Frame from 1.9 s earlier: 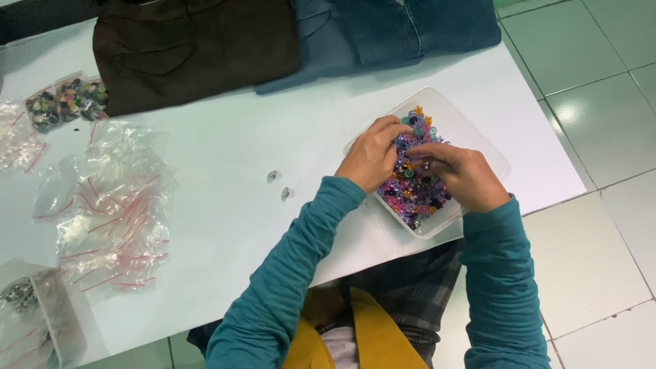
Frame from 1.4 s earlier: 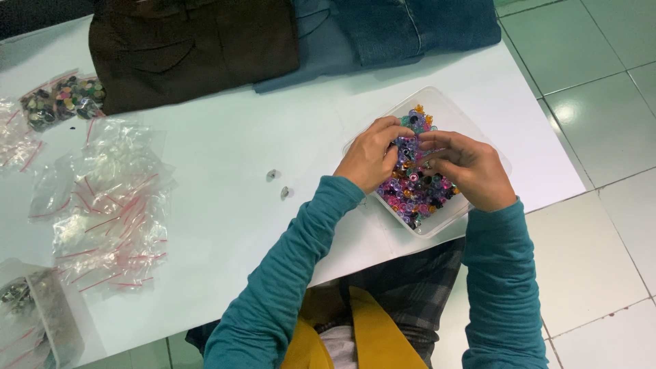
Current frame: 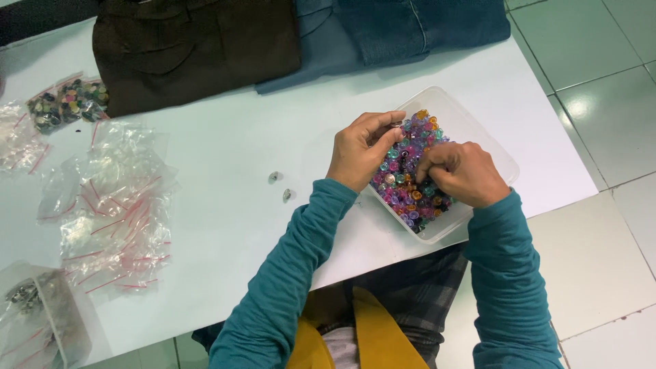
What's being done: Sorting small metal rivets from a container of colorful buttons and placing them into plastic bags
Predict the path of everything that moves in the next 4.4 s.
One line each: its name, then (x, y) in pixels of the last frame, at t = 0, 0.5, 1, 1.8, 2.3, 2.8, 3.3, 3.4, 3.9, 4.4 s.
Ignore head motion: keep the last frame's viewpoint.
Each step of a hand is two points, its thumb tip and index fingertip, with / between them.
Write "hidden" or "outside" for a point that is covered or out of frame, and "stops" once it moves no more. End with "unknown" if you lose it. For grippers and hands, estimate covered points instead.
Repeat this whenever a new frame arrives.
small silver metal rivet: (398, 126) (402, 125) (403, 128) (405, 130) (286, 204) (268, 191) stops
small silver metal rivet: hidden hidden hidden (412, 171) (331, 227) (278, 191) (278, 189) (280, 190) (273, 180) (273, 180)
left hand: (397, 130)/(399, 112) (398, 125)/(403, 112) (399, 126)/(404, 112) (397, 132)/(404, 117) (285, 210)/(286, 196) (266, 199)/(265, 182) (267, 200)/(262, 174) (266, 202)/(260, 174) (336, 176)/(351, 161) (375, 153)/(390, 144)
right hand: (434, 170)/(415, 174) (419, 158)/(400, 138) (421, 172)/(393, 163) (422, 187)/(410, 158) (341, 235)/(329, 225) (283, 198)/(273, 185) (284, 195)/(269, 180) (287, 193)/(270, 179) (371, 212)/(352, 205) (396, 165)/(383, 155)

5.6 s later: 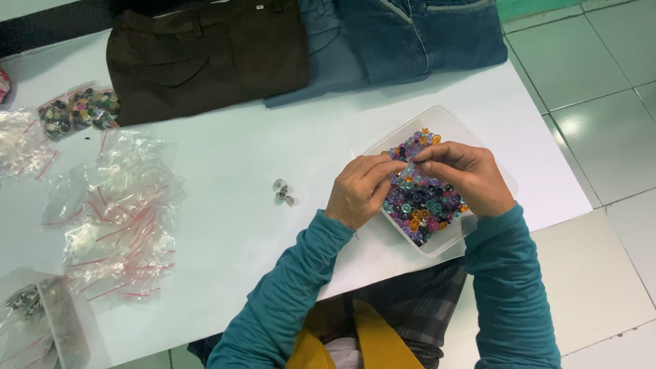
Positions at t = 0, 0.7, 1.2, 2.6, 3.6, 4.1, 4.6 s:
left hand: (391, 172)/(403, 165) (370, 167)/(385, 146) (373, 168)/(386, 147) (375, 168)/(387, 149) (377, 168)/(390, 150) (376, 168)/(391, 150) (383, 166)/(400, 154)
right hand: (424, 167)/(417, 156) (408, 166)/(405, 140) (391, 196)/(397, 184) (420, 171)/(419, 167) (417, 171)/(416, 170) (407, 175)/(408, 168) (410, 156)/(411, 150)

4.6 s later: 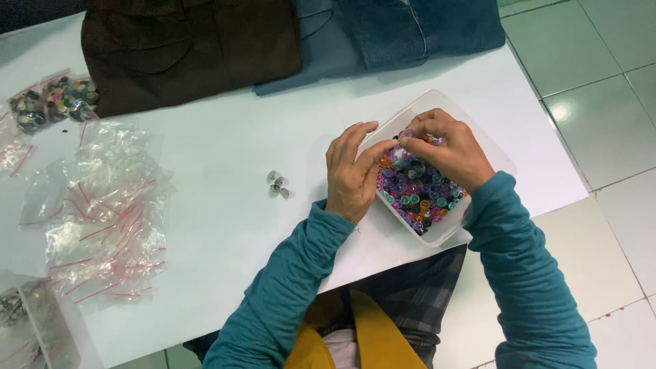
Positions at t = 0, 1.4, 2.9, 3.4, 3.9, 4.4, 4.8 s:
small silver metal rivet: (399, 144) (380, 147) (370, 151) (280, 207) (283, 207) (277, 211) (277, 211)
small silver metal rivet: hidden hidden (378, 156) (292, 203) stops
left hand: (375, 155)/(393, 141) (381, 150)/(375, 143) (368, 159)/(364, 150) (274, 214)/(269, 212) (277, 215)/(279, 206) (371, 160)/(384, 152) (363, 159)/(380, 147)
right hand: (402, 143)/(403, 138) (427, 137)/(418, 132) (379, 172)/(373, 157) (295, 213)/(285, 212) (302, 223)/(287, 212) (388, 201)/(373, 188) (414, 152)/(407, 151)

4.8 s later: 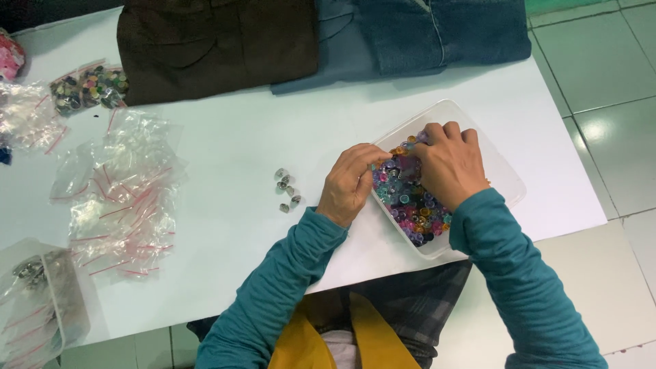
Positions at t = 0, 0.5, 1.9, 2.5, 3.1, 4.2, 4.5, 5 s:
small silver metal rivet: hidden (379, 164) (373, 164) (391, 174) (387, 170) (374, 174) (376, 174) (388, 173)
left hand: (370, 164)/(389, 154) (371, 163)/(389, 152) (376, 165)/(385, 149) (394, 181)/(391, 164) (384, 174)/(388, 166) (375, 171)/(382, 176) (377, 170)/(385, 176) (385, 174)/(393, 171)
right hand: (426, 162)/(419, 160) (402, 176)/(396, 164) (404, 183)/(405, 175) (398, 169)/(396, 168) (410, 175)/(409, 161) (399, 187)/(400, 182) (394, 197)/(395, 188) (403, 175)/(404, 170)

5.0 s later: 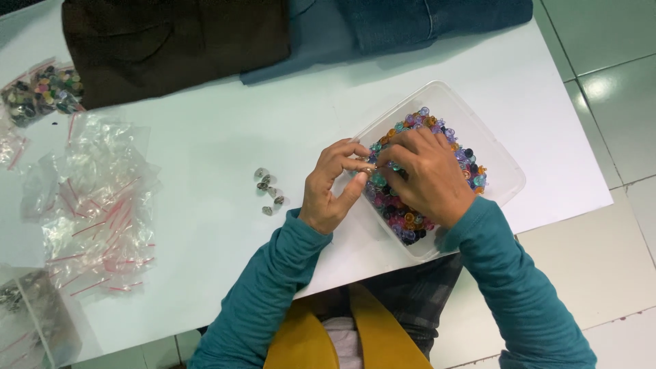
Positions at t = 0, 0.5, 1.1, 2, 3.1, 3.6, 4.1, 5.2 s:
small silver metal rivet: (369, 169) (281, 203) (274, 220) stops
small silver metal rivet: (379, 168) (337, 205) (281, 203) stops
left hand: (363, 174)/(372, 170) (270, 216)/(266, 209) (267, 221)/(267, 209) (367, 159)/(387, 151) (361, 163)/(379, 152) (363, 166)/(378, 155) (362, 167)/(378, 151) (367, 174)/(369, 162)
right hand: (386, 170)/(386, 165) (341, 218)/(336, 215) (292, 239)/(284, 230) (381, 191)/(381, 184) (402, 157)/(401, 148) (389, 227)/(381, 193) (389, 176)/(387, 172) (405, 188)/(394, 180)

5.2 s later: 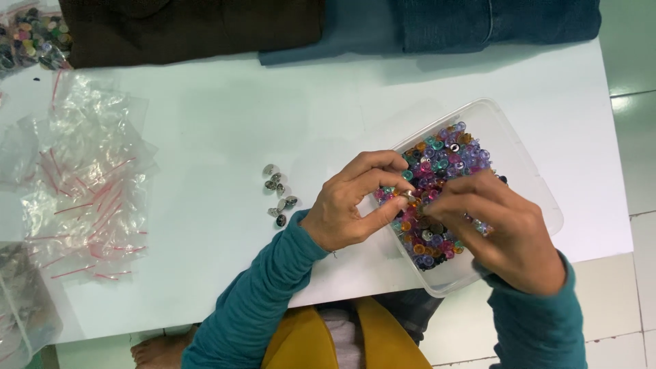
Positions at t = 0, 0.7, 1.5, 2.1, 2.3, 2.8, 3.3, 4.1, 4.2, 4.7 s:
small silver metal rivet: (407, 196) (413, 194) (411, 203) (353, 255) (286, 264) (251, 239) hidden hidden hidden hidden
small silver metal rivet: hidden hidden hidden (384, 245) (313, 269) (267, 234) hidden hidden hidden hidden
small clear zip bag with red stripe: hidden hidden hidden hidden hidden hidden (114, 206) (130, 273) (166, 224) (215, 181)
left hand: (402, 200)/(407, 187) (404, 199)/(412, 187) (405, 203)/(413, 196) (345, 260)/(349, 247) (279, 266)/(282, 257) (245, 246)/(244, 236) (140, 272)/(143, 264) (140, 268)/(118, 258) (164, 233)/(159, 229) (225, 171)/(212, 176)
right hand: (440, 218)/(429, 207) (452, 200)/(457, 183) (425, 208)/(427, 203) (386, 253)/(395, 245) (320, 279)/(323, 268) (273, 236)/(276, 229) (135, 212)/(128, 202) (163, 291)/(133, 282) (189, 262)/(155, 256) (213, 205)/(212, 188)

